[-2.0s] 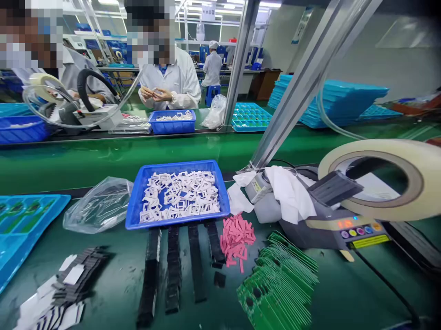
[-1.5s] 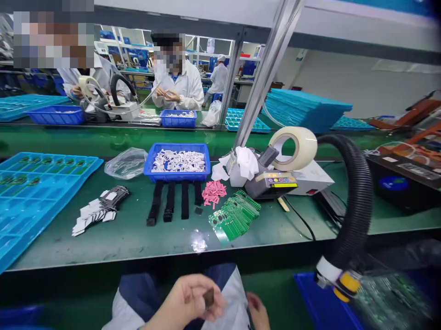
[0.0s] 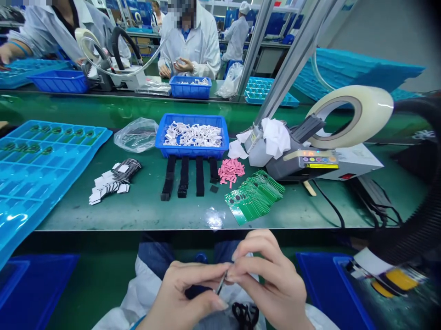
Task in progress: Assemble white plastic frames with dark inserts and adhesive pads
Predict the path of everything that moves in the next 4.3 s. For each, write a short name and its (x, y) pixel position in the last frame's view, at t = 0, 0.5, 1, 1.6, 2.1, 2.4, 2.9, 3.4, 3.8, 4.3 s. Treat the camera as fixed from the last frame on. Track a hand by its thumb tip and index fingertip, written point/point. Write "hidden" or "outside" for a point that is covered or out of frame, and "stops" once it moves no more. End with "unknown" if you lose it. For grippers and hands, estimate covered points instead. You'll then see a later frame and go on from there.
dark square glass insert: (222, 283) (177, 235) (192, 249) (211, 282) (216, 273) (216, 279) (215, 279) (218, 276) (218, 279) (201, 245)
left hand: (233, 299)/(234, 265) (183, 234)/(185, 225) (193, 251)/(198, 236) (203, 282)/(234, 296) (217, 287)/(227, 270) (221, 291)/(230, 266) (222, 294)/(227, 266) (224, 296)/(229, 264) (228, 298)/(228, 272) (208, 250)/(207, 238)
right hand: (233, 262)/(232, 274) (225, 226)/(225, 234) (209, 251)/(203, 234) (206, 312)/(214, 276) (227, 257)/(226, 270) (228, 257)/(225, 270) (228, 260)/(224, 271) (228, 259)/(225, 272) (230, 261)/(227, 274) (218, 215)/(219, 220)

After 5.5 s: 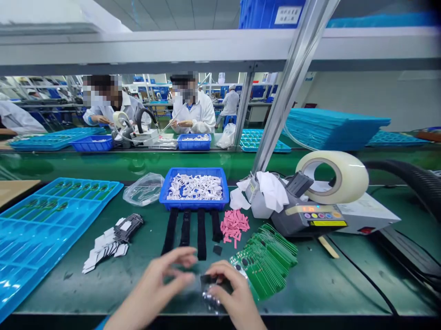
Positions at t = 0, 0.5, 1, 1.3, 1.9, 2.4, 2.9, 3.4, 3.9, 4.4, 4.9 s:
dark square glass insert: (205, 280) (206, 279) (212, 293) outside outside outside outside outside outside outside (72, 282)
white plastic frame: hidden hidden (201, 259) outside outside outside outside outside outside outside (72, 282)
pile of white and black adhesive pads: (113, 242) (113, 242) (113, 242) (113, 242) (113, 242) (113, 242) (113, 242) (113, 242) (114, 235) (123, 232) (116, 255)
left hand: (193, 271)/(197, 251) (206, 188)/(205, 185) (204, 254)/(204, 246) outside/(210, 289) outside outside outside outside/(158, 327) outside/(83, 319) outside/(76, 320) (65, 283)/(73, 270)
right hand: (208, 297)/(205, 281) (207, 289)/(204, 274) (216, 304)/(212, 285) outside outside/(216, 322) outside outside outside (78, 265)/(86, 238) (88, 270)/(89, 256) (96, 243)/(114, 221)

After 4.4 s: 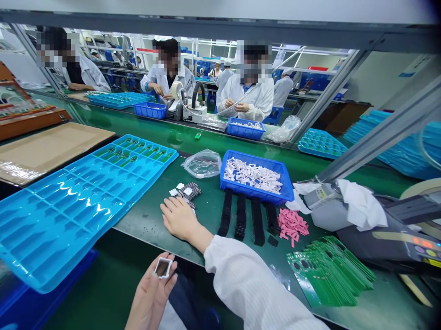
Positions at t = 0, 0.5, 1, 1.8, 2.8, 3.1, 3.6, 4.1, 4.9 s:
dark square glass insert: (163, 268) (155, 223) (168, 218) (178, 264) (221, 310) outside outside outside outside
white plastic frame: (163, 268) (155, 223) (168, 218) (178, 264) (221, 311) outside outside outside outside
white square adhesive pad: hidden hidden hidden (196, 230) (240, 300) outside outside outside outside
pile of white and black adhesive pads: (183, 195) (176, 212) (179, 213) (188, 214) stops
left hand: (159, 264)/(165, 253) (151, 222)/(157, 214) (165, 218)/(170, 210) (168, 260)/(177, 251) (207, 298)/(228, 295) outside outside outside outside
right hand: (160, 218)/(159, 206) (166, 198)/(177, 184) (174, 209)/(175, 199) (195, 238)/(196, 230) (240, 303)/(241, 291) outside/(258, 318) outside (296, 329)/outside outside

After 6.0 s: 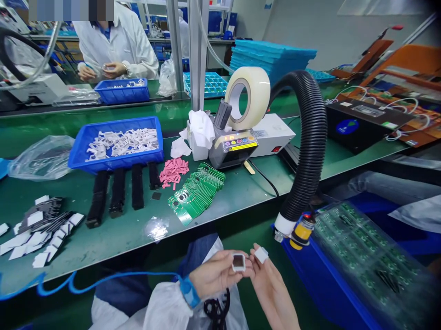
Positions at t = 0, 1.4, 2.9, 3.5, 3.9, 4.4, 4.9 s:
dark square glass insert: (238, 261) (143, 300) (131, 299) hidden hidden hidden hidden
white plastic frame: (238, 262) (143, 301) (131, 301) (137, 293) (139, 291) (129, 285) (119, 295)
white square adhesive pad: (261, 255) (194, 289) (153, 299) (138, 292) (139, 290) (128, 283) (119, 294)
left hand: (235, 253)/(244, 255) (135, 304)/(151, 281) (125, 321)/(134, 284) (125, 313)/(144, 277) (126, 308)/(141, 276) (114, 289)/(139, 265) (104, 296)/(130, 273)
right hand: (267, 256)/(258, 246) (206, 291)/(188, 282) (159, 310)/(151, 301) outside/(143, 295) (160, 302)/(158, 285) (174, 268)/(165, 266) (172, 188)/(173, 186)

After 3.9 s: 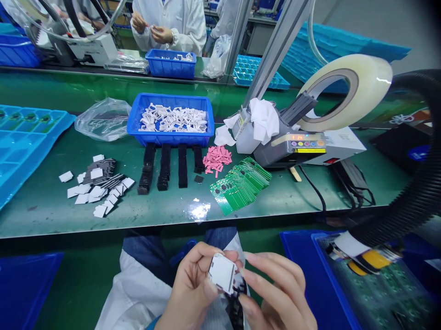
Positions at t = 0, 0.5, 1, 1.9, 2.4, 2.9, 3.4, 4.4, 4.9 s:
white plastic frame: (223, 274) (211, 265) (202, 271) (199, 268) (199, 265) (200, 269) (199, 269) (201, 265) (246, 273)
white square adhesive pad: (222, 272) (210, 263) (202, 270) (199, 267) (198, 263) (199, 268) (198, 268) (200, 265) hidden
small pink strip: hidden hidden (217, 174) (221, 167) (208, 273) (209, 274) (208, 277) (211, 269) hidden
left hand: (215, 286)/(218, 259) (204, 266)/(212, 247) (193, 269)/(204, 252) (189, 263)/(203, 246) (191, 259)/(204, 244) (190, 263)/(203, 247) (191, 263)/(204, 249) (189, 269)/(201, 246) (228, 306)/(268, 294)
right hand: (248, 292)/(241, 273) (246, 259)/(241, 256) (217, 175)/(218, 173) (222, 170)/(218, 173) (233, 254)/(214, 259) (236, 259)/(217, 261) (229, 259)/(211, 261) (207, 275)/(212, 252) (241, 292)/(248, 274)

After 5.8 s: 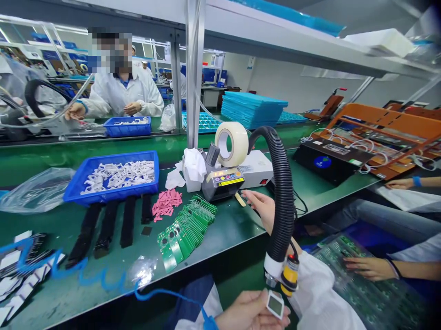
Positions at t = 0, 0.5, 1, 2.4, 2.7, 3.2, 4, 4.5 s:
dark square glass insert: (275, 304) (264, 306) (175, 291) (151, 302) (152, 303) (151, 304) (143, 309) hidden
white plastic frame: (275, 304) (264, 306) (175, 290) (151, 302) (152, 303) (151, 303) (141, 307) (135, 329)
left hand: (268, 286)/(280, 305) (255, 288)/(269, 307) (174, 277)/(181, 276) (148, 288)/(150, 282) (148, 292)/(147, 283) (148, 294)/(147, 284) (140, 299)/(149, 289) (127, 326)/(152, 290)

